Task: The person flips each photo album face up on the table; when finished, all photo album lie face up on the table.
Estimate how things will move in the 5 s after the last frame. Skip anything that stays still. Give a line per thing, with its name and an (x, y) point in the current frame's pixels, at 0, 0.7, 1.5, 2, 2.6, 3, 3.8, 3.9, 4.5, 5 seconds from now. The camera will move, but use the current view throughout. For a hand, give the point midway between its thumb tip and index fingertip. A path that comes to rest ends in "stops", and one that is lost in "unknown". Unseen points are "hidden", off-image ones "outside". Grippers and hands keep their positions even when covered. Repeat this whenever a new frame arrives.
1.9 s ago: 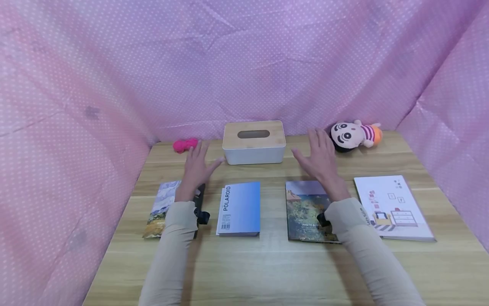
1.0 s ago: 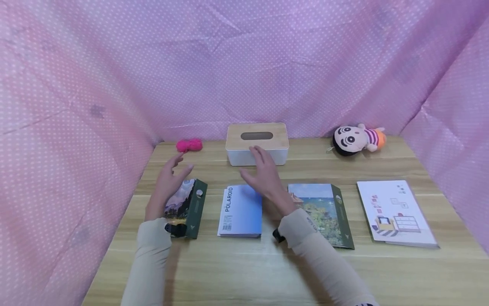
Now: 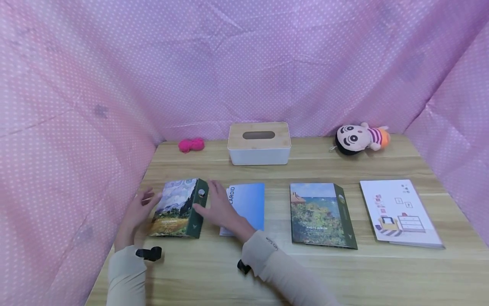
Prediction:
wheat field painting photo album: (179, 207) (179, 206) (185, 202) (189, 198) (185, 195) (176, 195) (166, 197) (166, 197) (168, 201) (168, 203)
left hand: (151, 191) (163, 197) (171, 197) (179, 191) (173, 180) (162, 180) (150, 187) (150, 188) (147, 198) (146, 200)
right hand: (196, 192) (190, 205) (189, 196) (198, 186) (189, 182) (180, 187) (171, 207) (171, 208) (175, 212) (175, 213)

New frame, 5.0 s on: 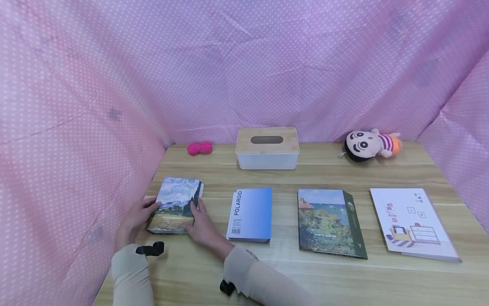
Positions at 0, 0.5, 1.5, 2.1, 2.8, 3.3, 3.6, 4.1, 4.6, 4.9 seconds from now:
blue Polaroid photo album: (251, 214) (251, 214) (251, 214) (251, 214) (250, 214) (250, 212) (256, 208) (265, 201) (257, 199) (250, 199)
left hand: (155, 201) (153, 201) (160, 181) (211, 190) (235, 205) (235, 205) (242, 201) (255, 195) (249, 183) (243, 182)
right hand: (183, 214) (184, 213) (214, 183) (250, 176) (268, 200) (266, 198) (267, 191) (269, 185) (259, 186) (256, 188)

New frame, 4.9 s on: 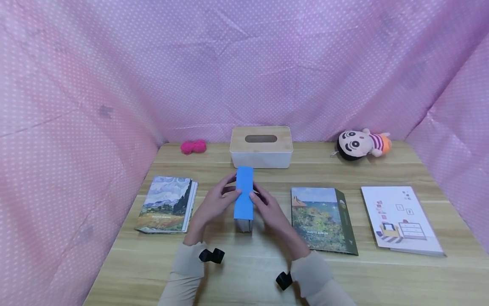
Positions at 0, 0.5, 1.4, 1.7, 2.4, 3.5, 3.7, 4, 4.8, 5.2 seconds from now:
blue Polaroid photo album: (244, 198) (234, 201) (228, 206) stops
left hand: (238, 181) (225, 184) (211, 196) (211, 197) (212, 198) (243, 187) (257, 192) (274, 199) (298, 212) (301, 212)
right hand: (250, 187) (242, 197) (236, 204) (235, 204) (235, 204) (280, 194) (294, 194) (318, 199) (338, 214) (341, 210)

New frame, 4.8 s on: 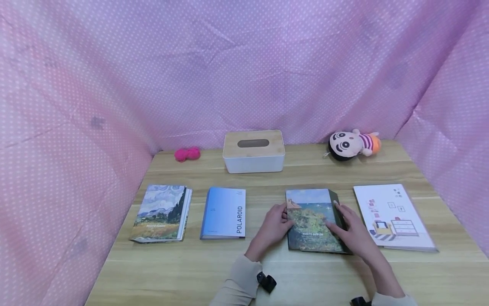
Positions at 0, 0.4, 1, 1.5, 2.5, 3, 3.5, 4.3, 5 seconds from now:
green seaside painting photo album: (317, 220) (316, 218) (320, 215) (323, 213) (305, 212) (294, 215) (294, 214) (296, 215) (292, 215)
left hand: (292, 214) (295, 214) (306, 213) (314, 206) (301, 198) (285, 197) (278, 199) (275, 202) (272, 202)
right hand: (331, 214) (333, 211) (336, 203) (334, 200) (314, 205) (304, 213) (304, 211) (302, 212) (301, 214)

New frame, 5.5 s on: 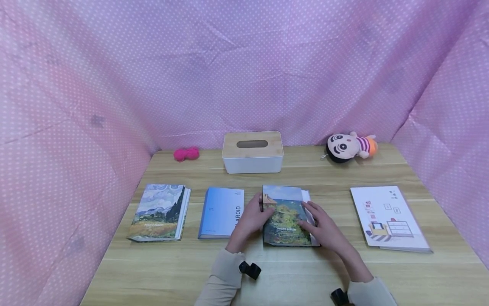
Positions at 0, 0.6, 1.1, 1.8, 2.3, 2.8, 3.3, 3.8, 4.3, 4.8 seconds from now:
left hand: (268, 200) (275, 194) (300, 197) (338, 205) (354, 209) (363, 213) (362, 212) (366, 214) (380, 215) (381, 214)
right hand: (299, 213) (318, 213) (363, 208) (406, 209) (411, 209) (403, 204) (407, 207) unknown

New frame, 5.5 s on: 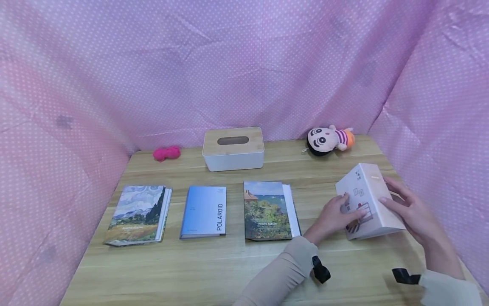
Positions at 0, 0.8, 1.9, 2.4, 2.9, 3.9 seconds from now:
white cartoon illustrated photo album: (368, 201) (357, 200) (336, 200) (337, 204) (345, 206) (347, 206)
left hand: (357, 202) (351, 188) (338, 187) (331, 190) (332, 197) (332, 199)
right hand: (382, 189) (367, 185) (346, 197) (348, 198) (354, 199) (353, 199)

